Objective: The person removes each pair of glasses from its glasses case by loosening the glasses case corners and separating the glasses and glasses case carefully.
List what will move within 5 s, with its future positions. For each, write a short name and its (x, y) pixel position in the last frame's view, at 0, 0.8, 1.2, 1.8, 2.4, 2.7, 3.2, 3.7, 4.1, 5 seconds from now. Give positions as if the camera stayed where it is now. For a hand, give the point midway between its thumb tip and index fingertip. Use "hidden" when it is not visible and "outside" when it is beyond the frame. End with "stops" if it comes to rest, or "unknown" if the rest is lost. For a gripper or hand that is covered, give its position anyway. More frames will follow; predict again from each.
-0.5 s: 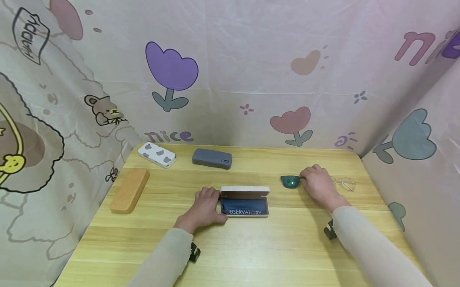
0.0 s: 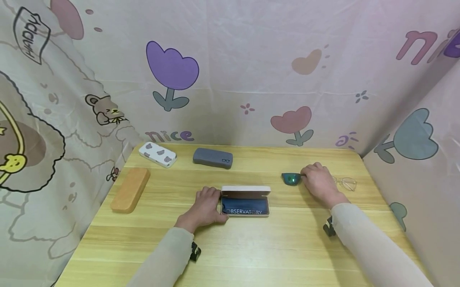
green-lensed sunglasses: (300, 179) (287, 177) (301, 179) stops
right hand: (300, 176) (288, 177) (262, 185) (252, 194) (251, 196) (251, 196) (252, 197) (253, 198) (252, 201) (253, 215)

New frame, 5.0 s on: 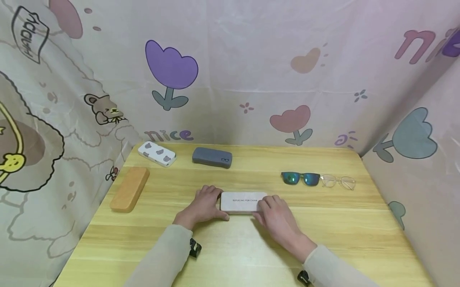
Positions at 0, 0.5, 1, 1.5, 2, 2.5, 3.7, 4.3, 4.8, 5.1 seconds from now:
white glasses case with lettering: (244, 202) (245, 202) (244, 202) (245, 203) (250, 185) (254, 167) (253, 161) stops
tan glasses case: (130, 189) (130, 189) (130, 189) (130, 189) (130, 189) (130, 189) (130, 189) (131, 186) (147, 186) (167, 188)
left hand: (222, 207) (224, 214) (227, 221) (236, 233) (239, 206) (243, 184) (193, 174) (132, 186) (145, 191) (166, 196)
right hand: (253, 214) (252, 220) (253, 220) (252, 221) (256, 201) (255, 182) (254, 175) (254, 175) (241, 192) (238, 199)

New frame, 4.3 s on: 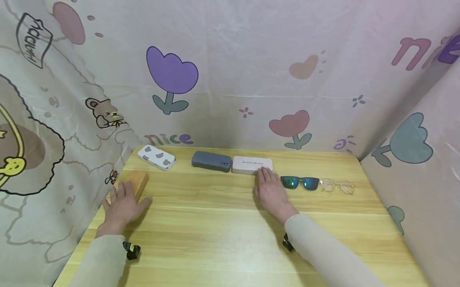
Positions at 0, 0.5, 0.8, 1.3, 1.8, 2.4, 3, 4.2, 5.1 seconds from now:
tan glasses case: (130, 189) (147, 190) (167, 192) (214, 198) (234, 200) (244, 211) stops
left hand: (131, 189) (144, 194) (165, 200) (205, 210) (222, 214) stops
right hand: (253, 179) (240, 196) (237, 202) (236, 211) (244, 216) (257, 226) (251, 220) (249, 215) (249, 216)

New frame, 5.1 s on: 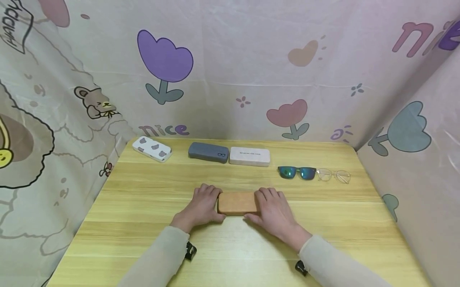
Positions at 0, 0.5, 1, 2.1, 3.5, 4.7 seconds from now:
right hand: (247, 207) (247, 206) (247, 206) (254, 186) (240, 201) (242, 206)

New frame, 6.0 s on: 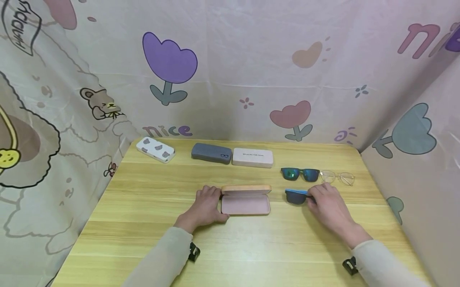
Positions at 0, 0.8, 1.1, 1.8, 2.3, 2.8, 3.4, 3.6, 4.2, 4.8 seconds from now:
blue-lensed sunglasses: (305, 197) (339, 193) (344, 192) (347, 194) stops
right hand: (306, 200) (340, 192) (346, 192) (309, 181) (260, 188) (254, 194) (254, 197) (254, 197) (254, 199) (256, 208)

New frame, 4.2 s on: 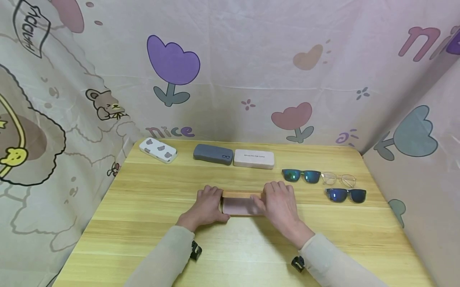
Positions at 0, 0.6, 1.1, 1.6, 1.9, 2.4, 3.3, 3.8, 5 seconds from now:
tan glasses case: (245, 203) (245, 202) (246, 204) (246, 203) (247, 194) (250, 178) (253, 173) stops
left hand: (221, 207) (222, 208) (223, 205) (229, 226) (231, 214) (235, 193) (238, 187) (212, 170) (157, 157)
right hand: (255, 199) (257, 208) (257, 216) (255, 220) (256, 210) (258, 191) (260, 185) (257, 185) (256, 185)

